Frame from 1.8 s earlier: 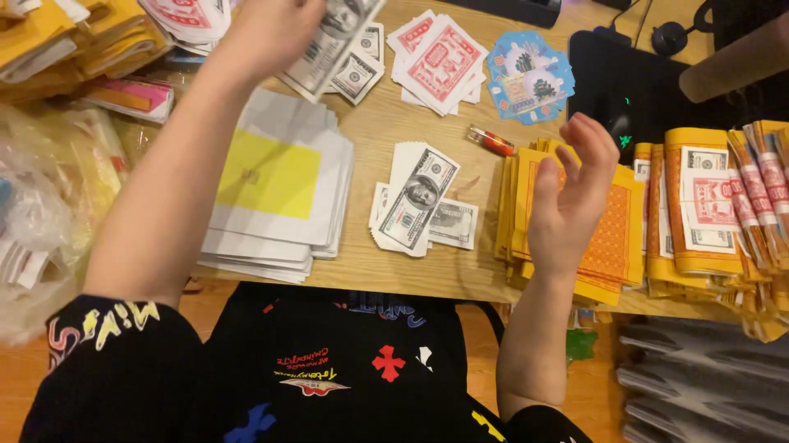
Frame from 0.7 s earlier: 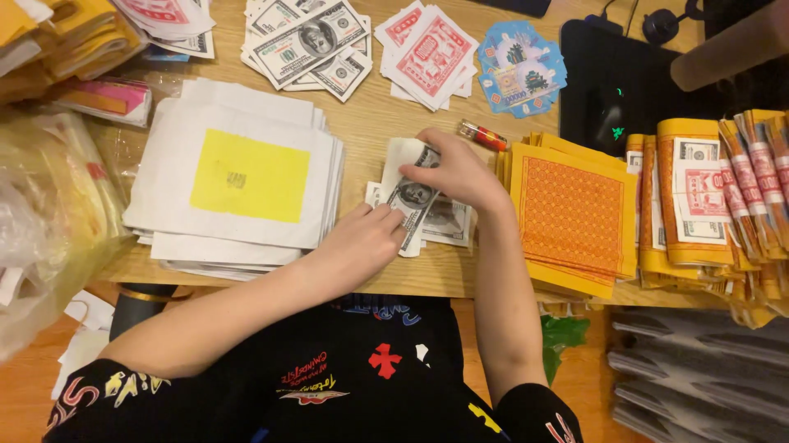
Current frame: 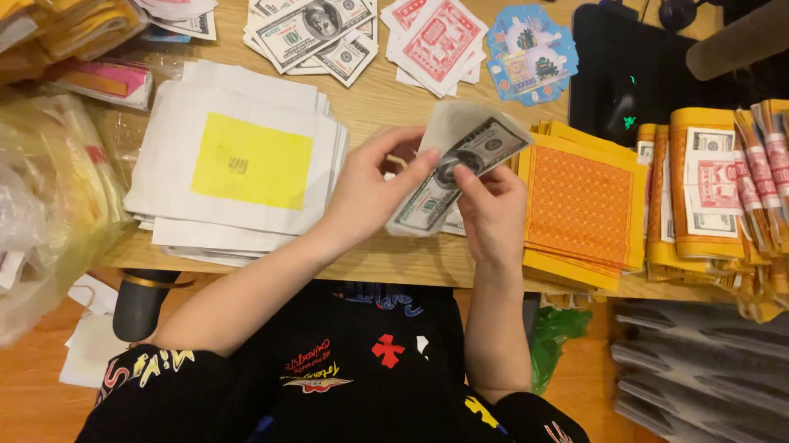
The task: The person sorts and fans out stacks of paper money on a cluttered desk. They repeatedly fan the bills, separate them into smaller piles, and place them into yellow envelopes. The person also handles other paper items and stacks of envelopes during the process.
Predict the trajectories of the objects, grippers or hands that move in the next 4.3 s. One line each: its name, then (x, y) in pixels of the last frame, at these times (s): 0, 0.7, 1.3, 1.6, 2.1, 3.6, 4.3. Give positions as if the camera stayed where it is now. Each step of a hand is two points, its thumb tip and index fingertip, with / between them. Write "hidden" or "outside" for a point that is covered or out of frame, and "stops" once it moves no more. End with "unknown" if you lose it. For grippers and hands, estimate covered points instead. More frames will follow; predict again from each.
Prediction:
thick stack of $100 bills: (443, 213) (443, 213) (443, 213) (443, 213) (443, 213) (426, 203) (366, 128)
small stack of $100 bills: (456, 169) (454, 180) (452, 189) (438, 184) (413, 176) (538, 145) (424, 185)
thin bunch of $100 bills: hidden hidden hidden (463, 206) (443, 193) (315, 14) (315, 14)
white paper strip: hidden hidden hidden hidden hidden (426, 228) (416, 145)
left hand: (440, 157)/(433, 132) (432, 130)/(439, 117) (432, 136)/(437, 93) (424, 195)/(450, 183) (411, 188)/(431, 173) (412, 223)/(413, 183) (373, 145)/(378, 124)
right hand: (453, 165)/(461, 153) (453, 174)/(458, 163) (439, 182)/(447, 168) (456, 197)/(455, 175) (483, 178)/(482, 118) (564, 129)/(574, 124) (465, 137)/(473, 120)

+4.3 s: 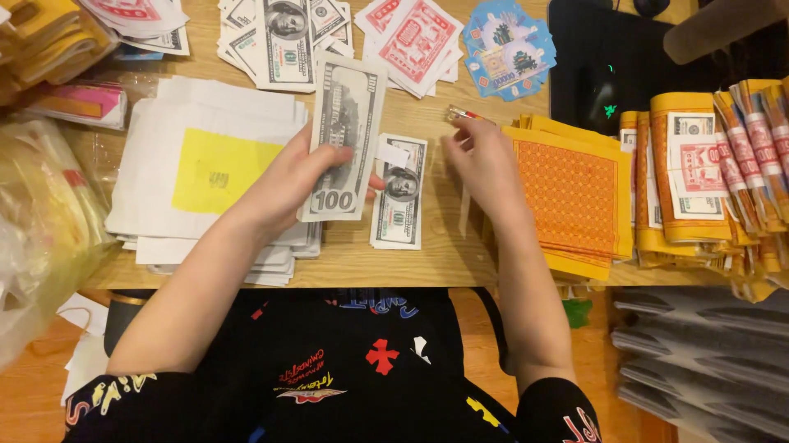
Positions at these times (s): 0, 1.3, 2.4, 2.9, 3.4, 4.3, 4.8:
red lighter: (466, 117) (391, 202) (402, 221) (383, 224) hidden hidden hidden
thick stack of $100 bills: (344, 139) (350, 178) (370, 204) (368, 188) (359, 171) (357, 165) (362, 183)
white paper strip: (393, 154) hidden (353, 120) stops
left hand: (350, 156)/(354, 135) (346, 145)/(393, 133) (360, 162)/(418, 135) (354, 136)/(401, 116) (344, 140)/(405, 151) (299, 128)/(376, 85) (364, 124)/(386, 106)
right hand: (446, 141)/(452, 123) (389, 219)/(395, 178) (389, 237)/(382, 223) (383, 225)/(369, 202) (370, 220)/(357, 214) (368, 204)/(355, 196) (371, 241)/(365, 234)

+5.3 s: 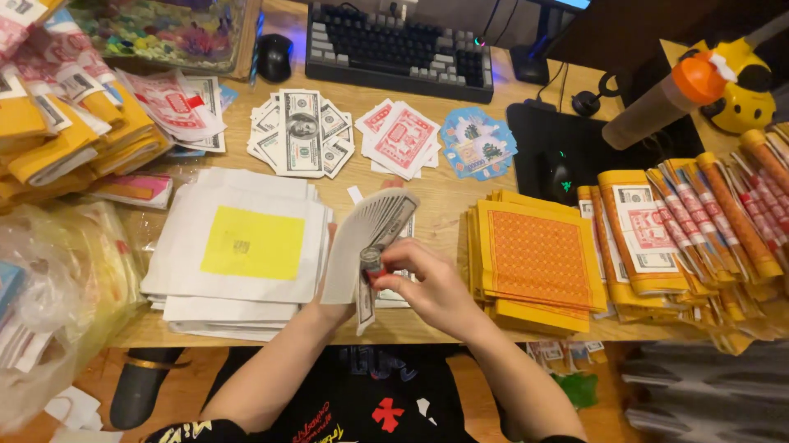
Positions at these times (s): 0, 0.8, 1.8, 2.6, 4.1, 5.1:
red lighter: (376, 265) (372, 262) hidden (369, 246) (465, 220) (527, 240)
thick stack of $100 bills: (367, 250) (360, 249) (356, 249) (361, 230) (375, 208) (400, 233)
left hand: (318, 220)/(381, 184) (322, 218)/(374, 179) (311, 207)/(360, 169) (307, 214)/(343, 151) (356, 221)/(346, 209) (386, 251)/(372, 217)
right hand: (376, 279)/(379, 262) (373, 275)/(375, 258) (365, 272)/(362, 267) (365, 264)/(373, 243) (456, 225)/(460, 205) (421, 235)/(431, 223)

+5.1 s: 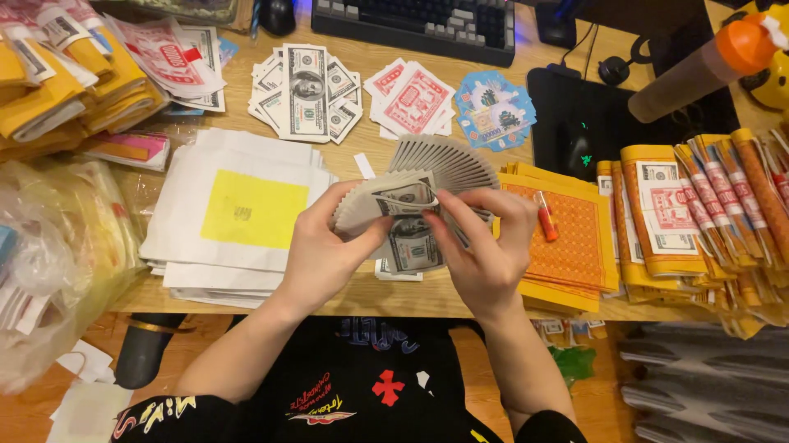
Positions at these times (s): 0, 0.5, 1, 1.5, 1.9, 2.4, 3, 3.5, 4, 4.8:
thick stack of $100 bills: (407, 203) (409, 200) (408, 199) (403, 201) (325, 144) (296, 136) (296, 133) (258, 132) (189, 122) (215, 113)
small stack of $100 bills: (401, 232) (401, 232) (401, 232) (401, 232) (401, 232) (401, 232) (401, 232) (405, 242) (384, 200) hidden
few $100 bills: hidden hidden hidden (418, 237) (493, 211) (403, 220) (403, 220) hidden hidden hidden
left hand: (391, 222)/(378, 185) (389, 219)/(375, 182) (388, 219)/(374, 183) (390, 227)/(380, 192) (296, 167)/(271, 140) (267, 151)/(237, 129) (271, 147)/(236, 119) (227, 142)/(192, 115) (157, 133)/(112, 107) (181, 128)/(146, 105)
right hand: (429, 206)/(442, 193) (427, 211)/(426, 212) (419, 204)/(414, 208) (425, 194)/(429, 197) (528, 179)/(545, 169) (426, 193)/(448, 166) (423, 205)/(424, 182) (415, 230)/(399, 219) (410, 213)/(413, 205) (318, 23)/(292, 52)

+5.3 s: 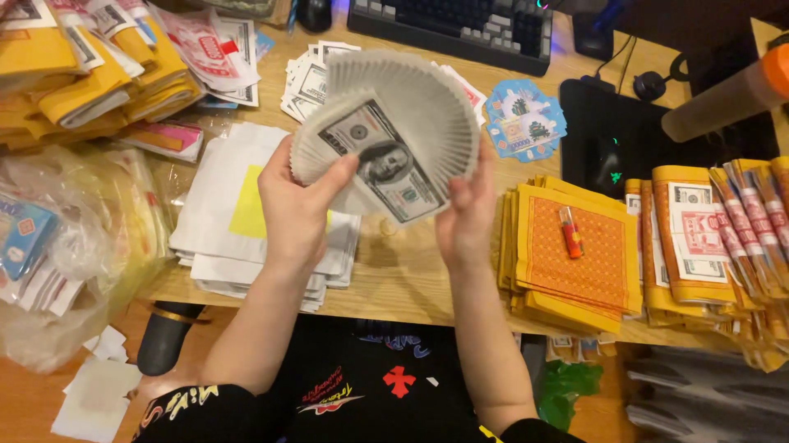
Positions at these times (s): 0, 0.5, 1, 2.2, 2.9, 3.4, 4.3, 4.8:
thick stack of $100 bills: (386, 141) (440, 196) (425, 132) (452, 188) (452, 192) (451, 209) (452, 234) (452, 234)
thin bunch of $100 bills: hidden hidden hidden hidden hidden (461, 216) (455, 217) (441, 190)
left hand: (353, 159)/(324, 134) (409, 196)/(395, 133) (395, 161)/(373, 139) (427, 214)/(412, 192) (428, 217)/(415, 197) (430, 231)/(411, 216) (468, 239)/(491, 229) (431, 210)/(445, 193)
right hand: (450, 178)/(470, 131) (465, 206)/(506, 176) (436, 238)/(469, 177) (528, 194)/(569, 158) (533, 183)/(564, 154) (505, 224)/(547, 182) (506, 218)/(500, 183) (498, 188)/(507, 158)

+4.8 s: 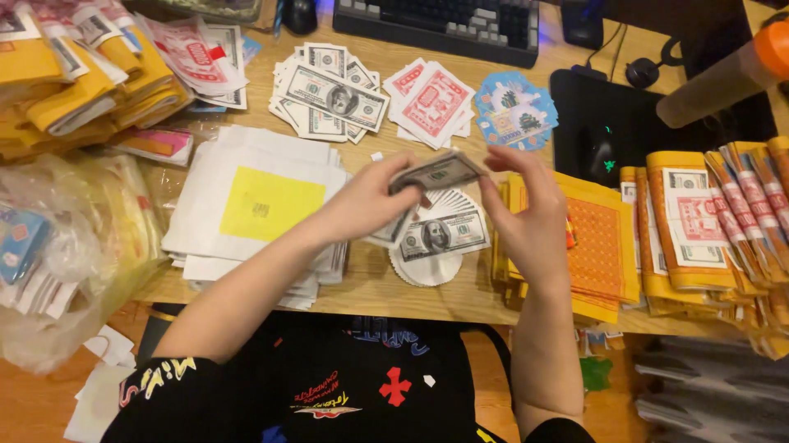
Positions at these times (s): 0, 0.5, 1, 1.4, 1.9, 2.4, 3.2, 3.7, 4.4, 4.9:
thin bunch of $100 bills: (425, 185) (334, 88) (328, 98) stops
thin bunch of $100 bills: hidden hidden hidden hidden hidden hidden hidden (457, 224) (444, 189) (443, 191)
left hand: (415, 205)/(429, 187) (345, 80)/(346, 65) (413, 262)/(416, 266) (413, 260)/(418, 266) (411, 258)/(418, 265) (408, 261)/(418, 268) (410, 261)/(420, 266) (444, 226)/(449, 204) (453, 225)/(473, 215) (434, 201)/(436, 198)
right hand: (480, 180)/(486, 148) (487, 198)/(496, 165) (482, 216)/(481, 200) (493, 199)/(479, 201) (495, 194)/(480, 199) (490, 191)/(470, 195) (475, 202)/(472, 194) (488, 222)/(480, 157) (526, 163)/(527, 115) (477, 175)/(478, 169)

